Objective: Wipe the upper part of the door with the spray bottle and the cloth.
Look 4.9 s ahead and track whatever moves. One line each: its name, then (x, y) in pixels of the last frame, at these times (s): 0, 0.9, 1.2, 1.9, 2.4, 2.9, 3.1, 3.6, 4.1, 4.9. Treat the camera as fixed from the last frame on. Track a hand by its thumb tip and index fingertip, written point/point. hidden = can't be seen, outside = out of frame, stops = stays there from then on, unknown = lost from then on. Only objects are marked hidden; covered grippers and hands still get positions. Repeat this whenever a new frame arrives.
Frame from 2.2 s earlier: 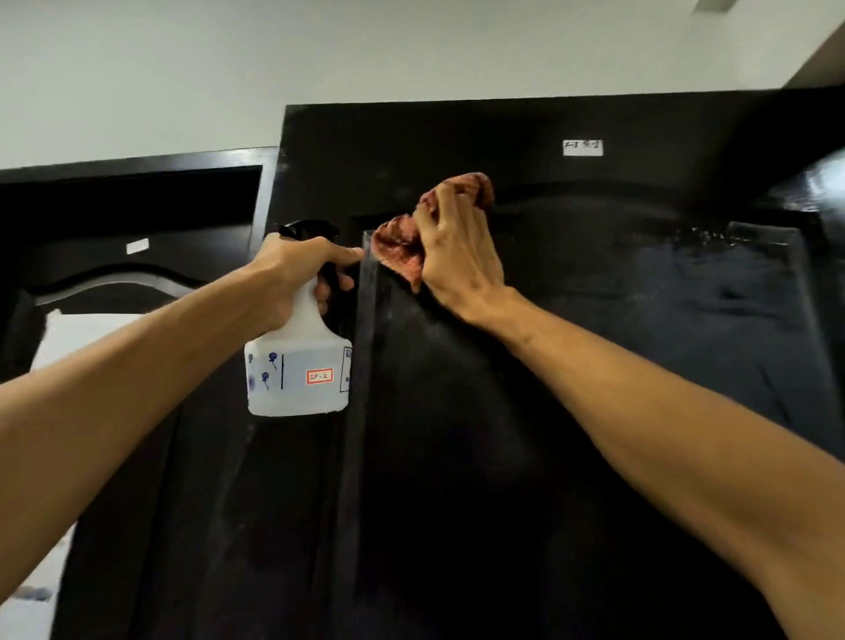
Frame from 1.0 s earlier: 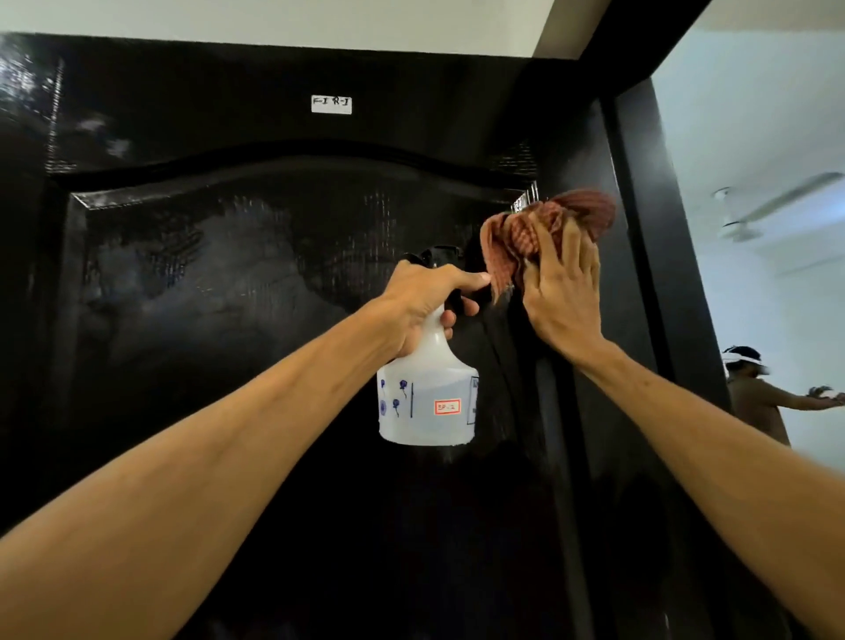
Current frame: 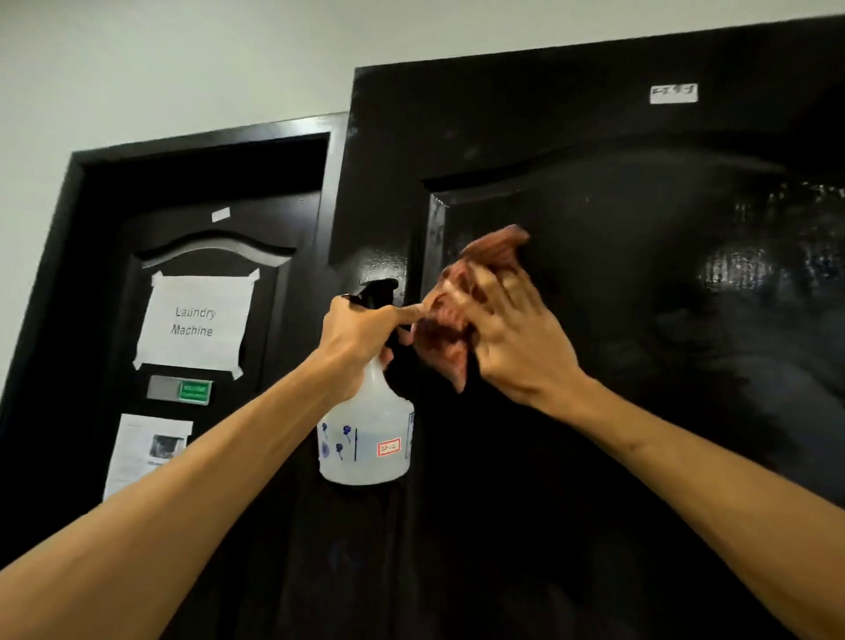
white spray bottle with black trigger: (366, 409) (344, 408) (468, 430) (796, 475) outside outside outside outside (659, 466) (322, 521)
red-orange checkered cloth: (459, 301) (435, 273) (617, 266) outside outside outside outside outside outside (464, 314)
left hand: (423, 309)/(409, 325) (402, 304)/(391, 317) (532, 323)/(518, 332) outside outside outside outside outside (740, 368)/(721, 377) (388, 406)/(373, 417)
right hand: (483, 332)/(462, 279) (445, 317)/(433, 272) (604, 321)/(604, 259) outside outside outside outside outside (844, 354)/outside (459, 348)/(457, 294)

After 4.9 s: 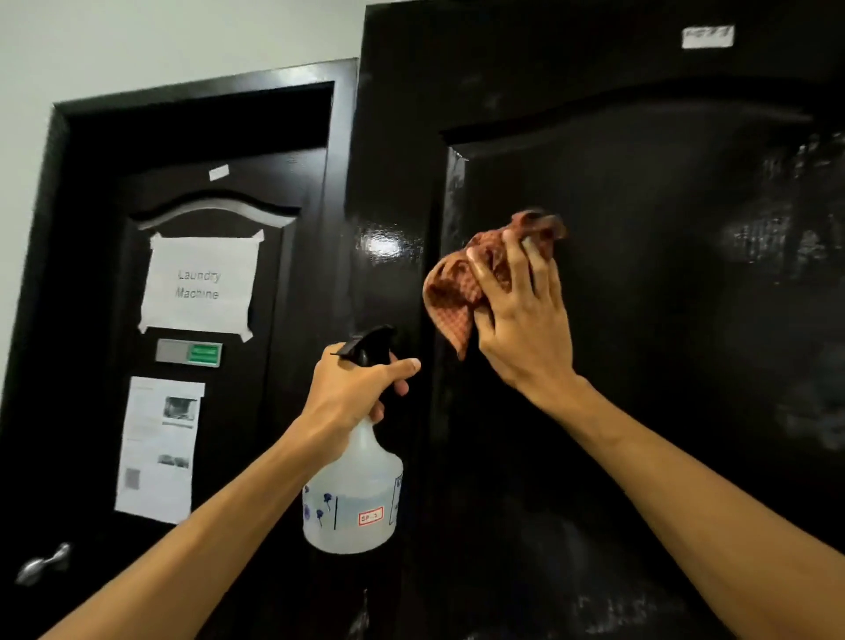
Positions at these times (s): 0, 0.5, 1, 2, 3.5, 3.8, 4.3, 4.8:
white spray bottle with black trigger: (354, 468) (256, 480) (312, 522) (790, 587) outside outside outside (735, 634)
red-orange checkered cloth: (486, 271) (346, 344) (437, 334) outside outside outside outside outside
left hand: (413, 361)/(398, 372) (314, 373)/(303, 379) (376, 404)/(364, 413) outside/(839, 485) outside outside outside (784, 509)/(750, 514)
right hand: (481, 305)/(479, 250) (351, 387)/(325, 341) (450, 373)/(430, 317) outside outside outside outside (843, 544)/outside

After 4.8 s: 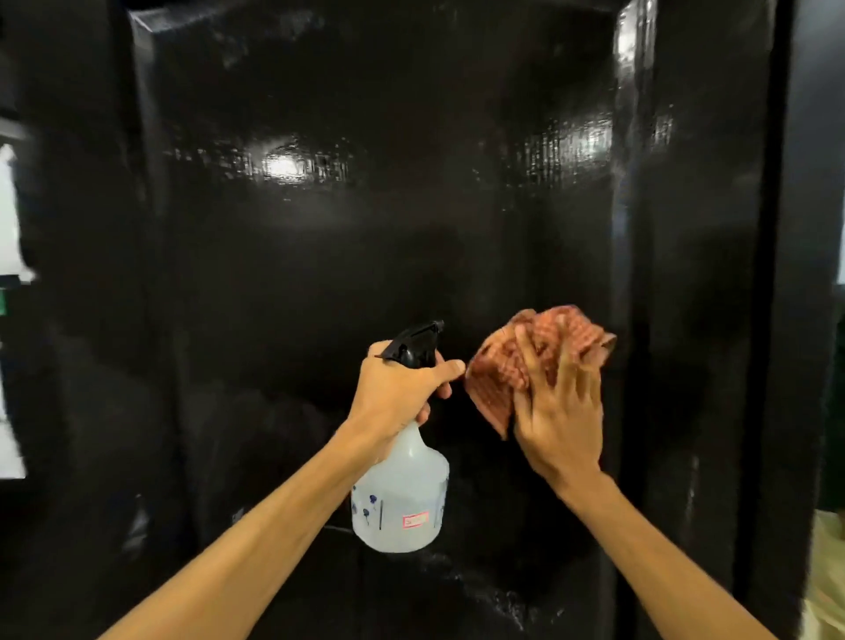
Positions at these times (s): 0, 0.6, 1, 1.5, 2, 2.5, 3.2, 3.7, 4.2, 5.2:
white spray bottle with black trigger: (401, 463) (70, 525) outside outside (80, 570) (296, 581) (504, 587) (561, 622) (389, 624) outside
red-orange checkered cloth: (532, 356) (233, 390) (105, 374) (142, 312) (242, 440) (469, 388) (655, 400) (677, 540) (586, 431) (182, 443)
left hand: (456, 362)/(436, 371) (140, 411)/(127, 428) (28, 414)/(17, 429) (43, 425)/(34, 436) (151, 452)/(142, 462) (362, 471)/(350, 477) (562, 490)/(545, 496) (628, 531)/(603, 533) (443, 521)/(428, 528) (98, 554)/(84, 566)
right hand: (518, 384)/(526, 329) (233, 423)/(213, 367) (104, 402)/(84, 348) (146, 354)/(127, 294) (253, 478)/(220, 421) (447, 418)/(468, 370) (628, 428)/(657, 379) (642, 555)/(682, 510) (553, 455)/(577, 407) (185, 472)/(164, 424)

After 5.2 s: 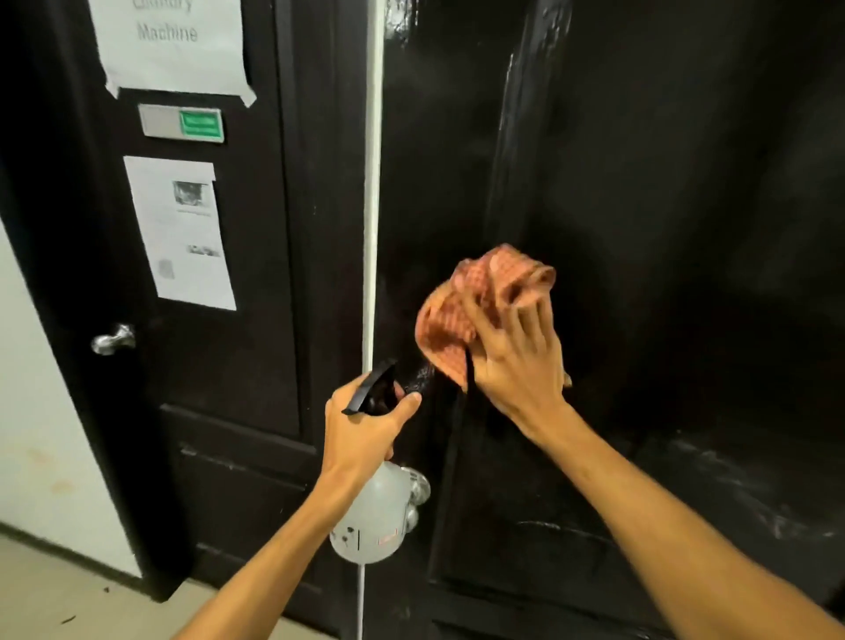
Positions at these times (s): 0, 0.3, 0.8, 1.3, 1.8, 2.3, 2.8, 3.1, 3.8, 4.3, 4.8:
white spray bottle with black trigger: (371, 486) (337, 488) (309, 488) (399, 450) (470, 430) (668, 529) outside outside outside outside (636, 628)
red-orange checkered cloth: (479, 303) (428, 372) (419, 263) (470, 298) (590, 246) (747, 426) outside outside outside outside (736, 496)
left hand: (415, 393)/(397, 401) (379, 395)/(365, 404) (348, 398)/(336, 401) (443, 349)/(431, 347) (517, 330)/(501, 334) (723, 445)/(700, 440) outside outside outside (756, 561)/(744, 564) (660, 536)/(649, 543)
right hand: (472, 332)/(469, 280) (429, 395)/(416, 366) (411, 305)/(407, 249) (459, 334)/(452, 278) (578, 286)/(598, 222) (701, 449)/(749, 402) outside outside outside outside (727, 515)/(728, 496)

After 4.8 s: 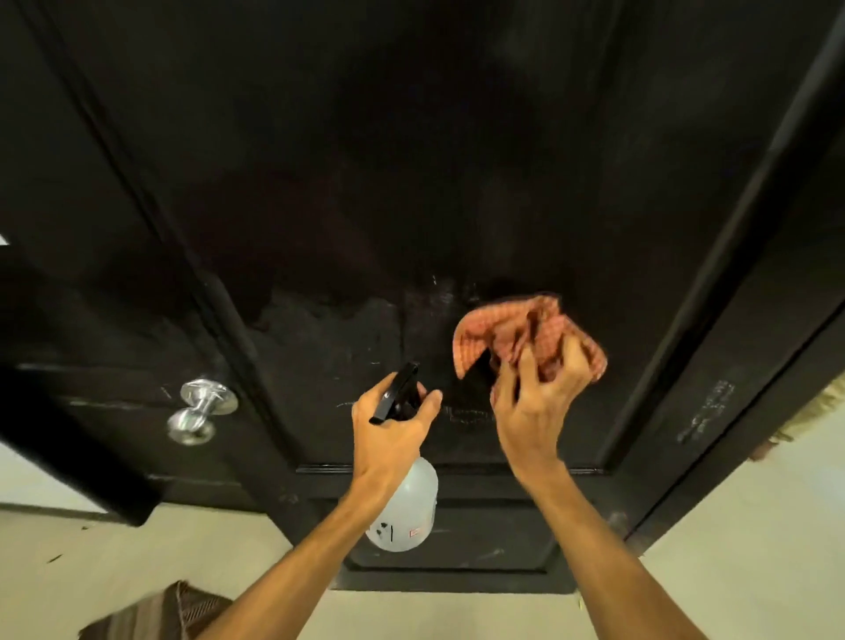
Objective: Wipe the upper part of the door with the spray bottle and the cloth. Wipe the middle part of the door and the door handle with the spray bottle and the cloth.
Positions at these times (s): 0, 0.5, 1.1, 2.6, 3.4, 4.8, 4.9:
white spray bottle with black trigger: (401, 480) (270, 498) (150, 510) (245, 529) (450, 513) (456, 496) (479, 497)
red-orange checkered cloth: (526, 337) (400, 372) (224, 328) (381, 386) (622, 384) (551, 369) (593, 357)
left hand: (440, 391)/(427, 401) (308, 394)/(298, 400) (177, 406)/(177, 403) (287, 434)/(274, 436) (497, 438)/(486, 440) (483, 416)/(474, 416) (505, 420)/(499, 424)
right hand: (516, 357)/(519, 338) (397, 379)/(370, 349) (245, 344)/(207, 304) (392, 386)/(371, 371) (593, 396)/(605, 380) (551, 365)/(556, 344) (609, 368)/(617, 337)

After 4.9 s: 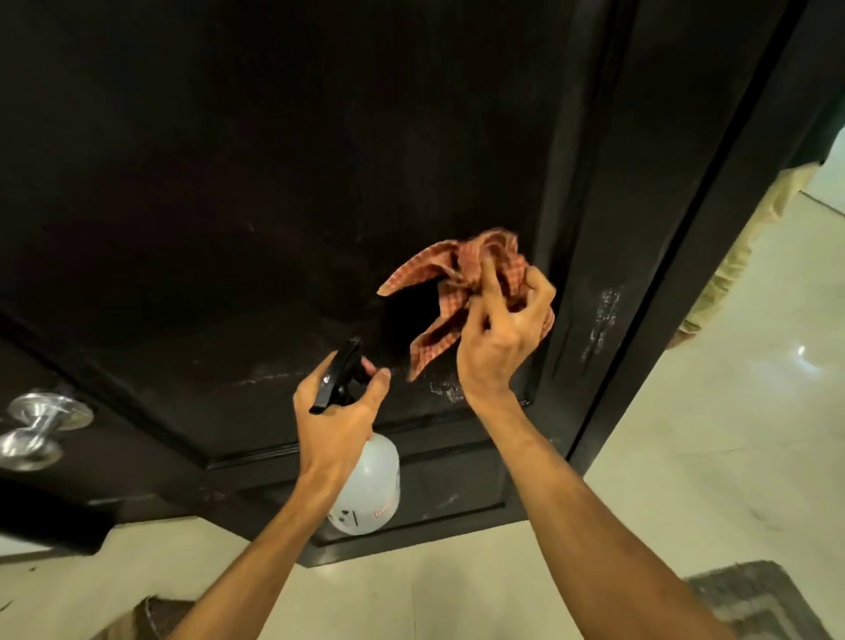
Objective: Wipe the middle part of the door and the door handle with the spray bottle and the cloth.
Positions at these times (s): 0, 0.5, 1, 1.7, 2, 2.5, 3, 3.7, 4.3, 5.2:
white spray bottle with black trigger: (359, 459) (488, 438) (523, 438) (461, 485) (411, 501) (302, 532) (189, 562) (123, 583) (113, 613) (73, 609)
red-orange checkered cloth: (469, 288) (528, 353) (625, 334) (552, 385) (513, 385) (363, 375) (285, 418) (210, 427) (170, 421) (201, 476)
left hand: (383, 373)/(374, 378) (521, 363)/(514, 370) (577, 367)/(567, 374) (502, 409)/(488, 414) (434, 425)/(427, 437) (318, 455)/(311, 461) (215, 473)/(201, 480) (133, 486)/(133, 488) (123, 511)/(126, 517) (96, 518)/(84, 516)
right hand: (489, 297)/(487, 261) (525, 355)/(551, 325) (627, 340)/(640, 313) (553, 389)/(568, 370) (519, 383)/(532, 366) (378, 385)/(373, 368) (278, 414)/(259, 410) (213, 447)/(177, 439) (169, 433)/(157, 423) (197, 502)/(181, 489)

